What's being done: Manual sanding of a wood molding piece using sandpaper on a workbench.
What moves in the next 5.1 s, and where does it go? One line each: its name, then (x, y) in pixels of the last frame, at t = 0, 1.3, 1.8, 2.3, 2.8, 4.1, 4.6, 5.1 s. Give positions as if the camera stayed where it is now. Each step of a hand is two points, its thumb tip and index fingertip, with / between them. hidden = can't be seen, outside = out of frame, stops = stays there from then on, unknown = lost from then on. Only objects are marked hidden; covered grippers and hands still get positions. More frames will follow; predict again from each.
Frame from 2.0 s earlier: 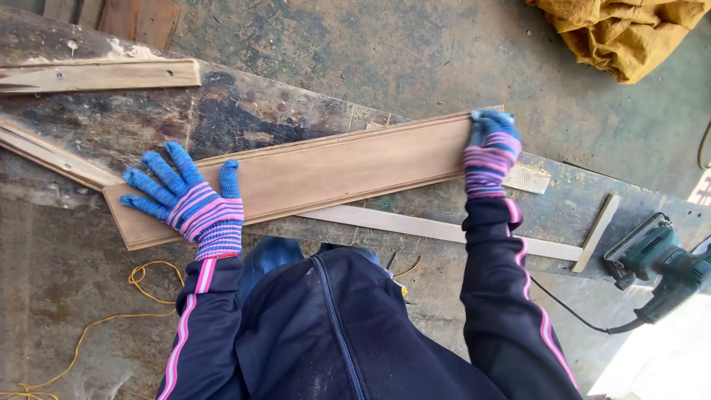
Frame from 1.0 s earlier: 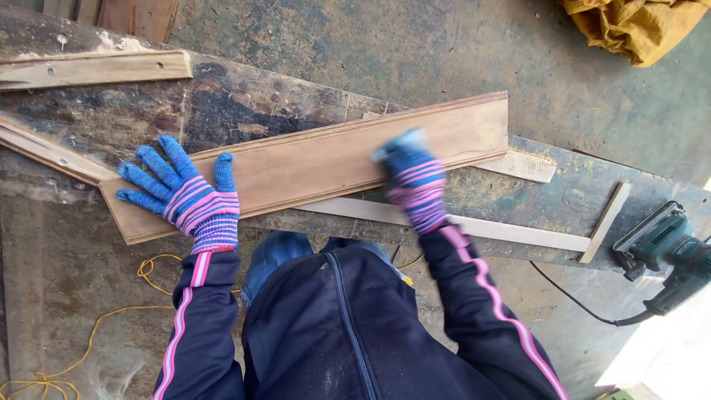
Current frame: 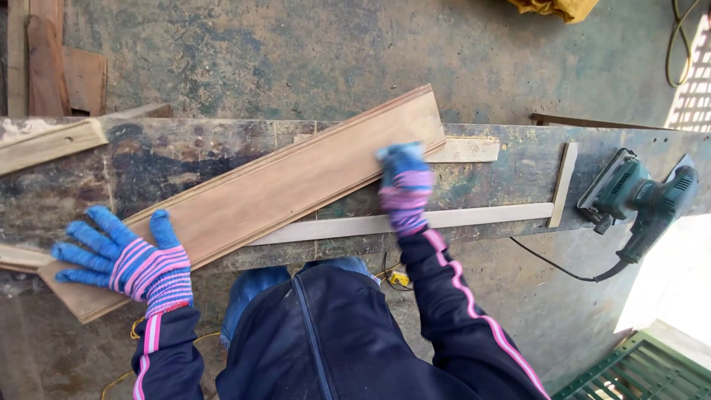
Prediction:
folded light blue sandpaper: (400, 153) (364, 151) (105, 263) (41, 280) (66, 272) (47, 283) (275, 205) (133, 261)
left hand: (164, 206)/(89, 207) (80, 298)/(44, 321) (120, 300)/(134, 302) (149, 292)/(157, 291) (150, 300)/(142, 292) (139, 294)/(151, 288) (83, 319)/(101, 306) (90, 314)/(107, 302)
right hand: (386, 161)/(387, 155) (352, 156)/(348, 152) (127, 284)/(104, 282) (57, 307)/(36, 298) (74, 296)/(49, 284) (49, 308)/(43, 293) (262, 205)/(259, 198) (141, 281)/(127, 274)

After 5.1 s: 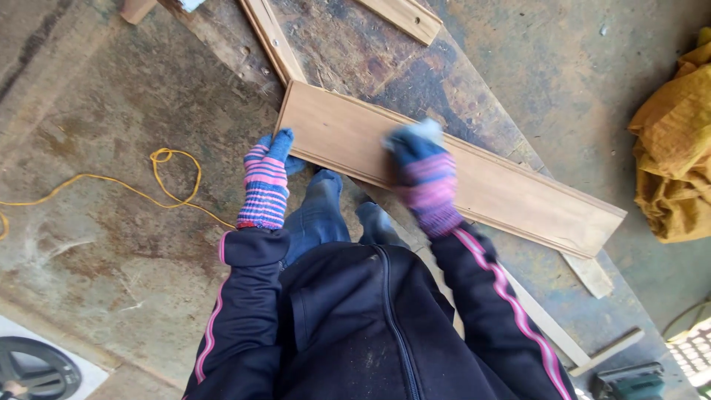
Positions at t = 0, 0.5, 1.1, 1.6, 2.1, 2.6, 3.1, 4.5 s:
folded light blue sandpaper: (416, 137) (355, 145) (344, 143) (369, 156) (374, 151) (557, 194) (484, 185) (514, 195)
left hand: (289, 131)/(291, 131) (289, 132)/(292, 138) (294, 136)/(297, 139) (292, 136)/(292, 146) (284, 135)/(288, 151) (290, 122)/(282, 114) (313, 120)/(305, 110) (472, 172)/(508, 144)
right hand: (401, 154)/(395, 140) (341, 168)/(338, 154) (329, 169)/(326, 155) (346, 175)/(345, 164) (351, 172)/(349, 159) (528, 200)/(532, 185) (466, 191)/(469, 189) (498, 195)/(511, 189)

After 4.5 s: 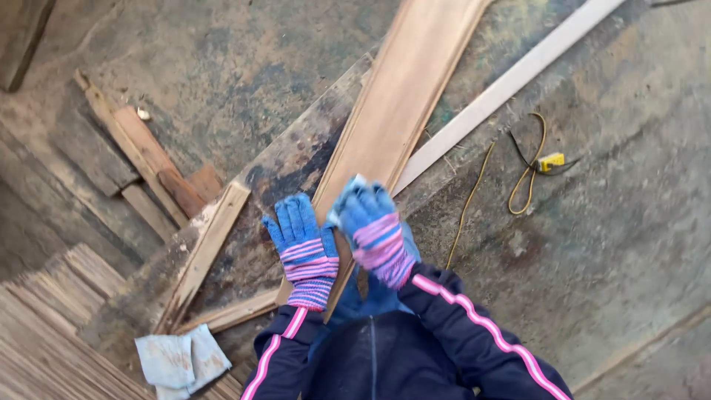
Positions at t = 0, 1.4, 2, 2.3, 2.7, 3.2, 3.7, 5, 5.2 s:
folded light blue sandpaper: (351, 198) (376, 187) (368, 187) (433, 40) (402, 125) (331, 194) (337, 181) (330, 206) (367, 103)
left hand: (331, 229)/(301, 197) (327, 227)/(300, 197) (324, 228)/(296, 197) (323, 225)/(295, 196) (321, 225)/(294, 194) (316, 223)/(288, 191) (312, 216)/(284, 187) (300, 221)/(275, 193) (303, 225)/(276, 199)
right hand: (347, 224)/(342, 208) (379, 205)/(378, 193) (374, 198)/(373, 187) (423, 68)/(422, 60) (409, 161)/(404, 144) (342, 193)/(334, 184) (373, 171)/(371, 159) (332, 210)/(328, 195) (371, 125)/(366, 112)

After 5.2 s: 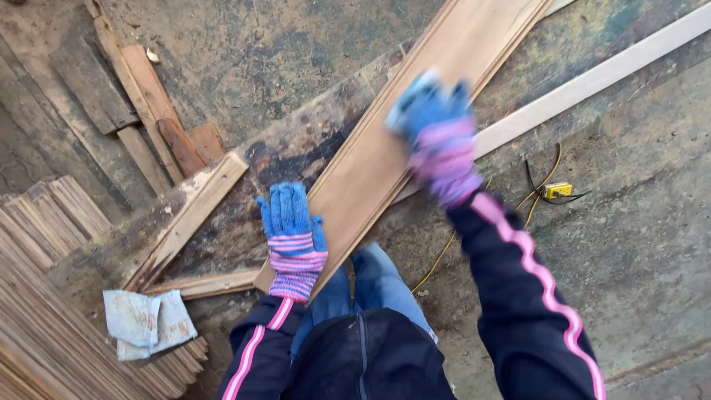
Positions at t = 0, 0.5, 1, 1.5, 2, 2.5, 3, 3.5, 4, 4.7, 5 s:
folded light blue sandpaper: (414, 101) (329, 233) (340, 205) (404, 149) (420, 100) (389, 150) (354, 215) (371, 149) (424, 76) (394, 185) (443, 123)
left hand: (320, 217)/(297, 186) (299, 240)/(278, 208) (291, 241)/(263, 211) (292, 239)/(263, 207) (292, 242)/(261, 216) (287, 247)/(245, 235) stops
right hand: (413, 126)/(411, 111) (336, 242)/(335, 227) (336, 219)/(343, 200) (387, 170)/(390, 160) (404, 129)/(402, 116) (399, 173)/(389, 161) (370, 228)/(357, 217) (381, 178)/(373, 157) (411, 113)/(406, 93) (404, 206)/(394, 190) (428, 170)/(419, 150)

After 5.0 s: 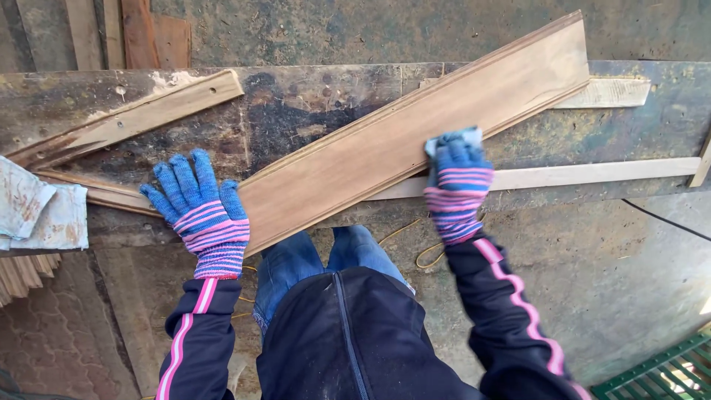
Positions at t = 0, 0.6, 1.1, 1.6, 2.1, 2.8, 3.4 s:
folded light blue sandpaper: (453, 142) (368, 164) (521, 65) (469, 65) (253, 217) (255, 208) (227, 223)
left hand: (235, 185)/(197, 154) (235, 184)/(200, 155) (234, 184)/(201, 158) (226, 184)/(185, 154) (198, 231)/(126, 221) (220, 243)/(227, 240) (229, 241)/(236, 240)
right hand: (419, 175)/(422, 155) (358, 190)/(358, 169) (484, 80)/(498, 65) (445, 98)/(451, 73) (273, 251)/(247, 231) (274, 233)/(249, 219) (257, 243)/(233, 245)

